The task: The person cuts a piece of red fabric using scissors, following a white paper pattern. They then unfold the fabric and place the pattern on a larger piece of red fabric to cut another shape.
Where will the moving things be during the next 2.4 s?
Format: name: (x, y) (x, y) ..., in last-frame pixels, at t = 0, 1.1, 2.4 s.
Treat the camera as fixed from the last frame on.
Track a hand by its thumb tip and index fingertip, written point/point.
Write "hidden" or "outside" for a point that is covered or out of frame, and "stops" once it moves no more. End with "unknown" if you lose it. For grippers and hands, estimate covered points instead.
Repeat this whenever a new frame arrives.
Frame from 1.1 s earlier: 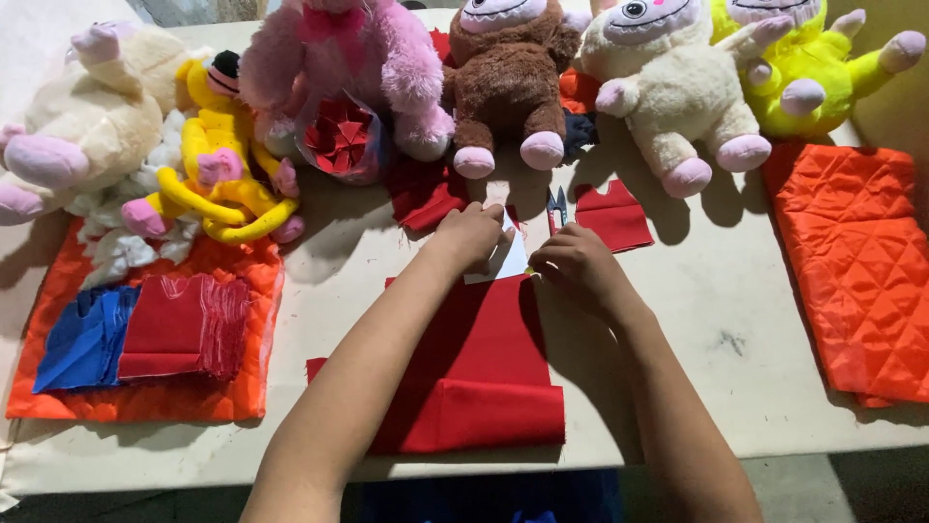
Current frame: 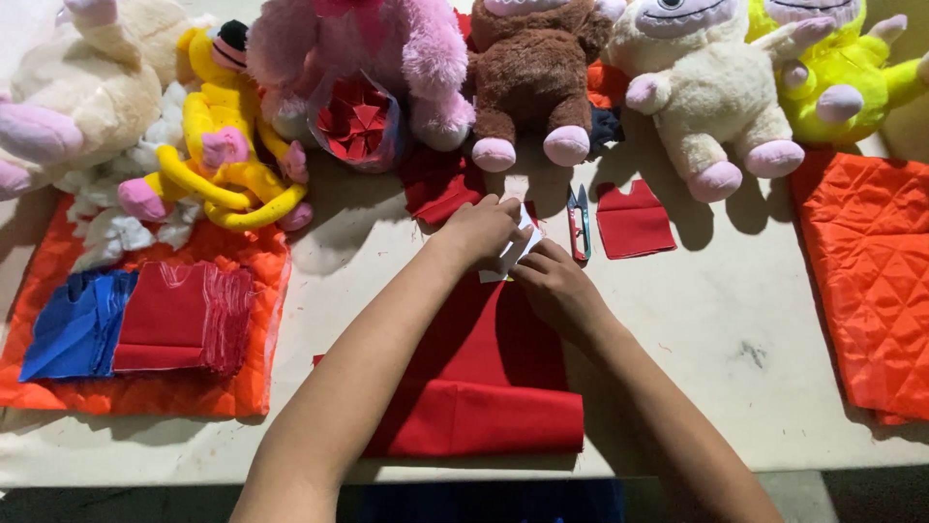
small yellow tailor's chalk: (508, 278) (548, 255) (488, 282)
right hand: (510, 277)/(507, 271) (557, 252)/(552, 252) (491, 284)/(506, 282)

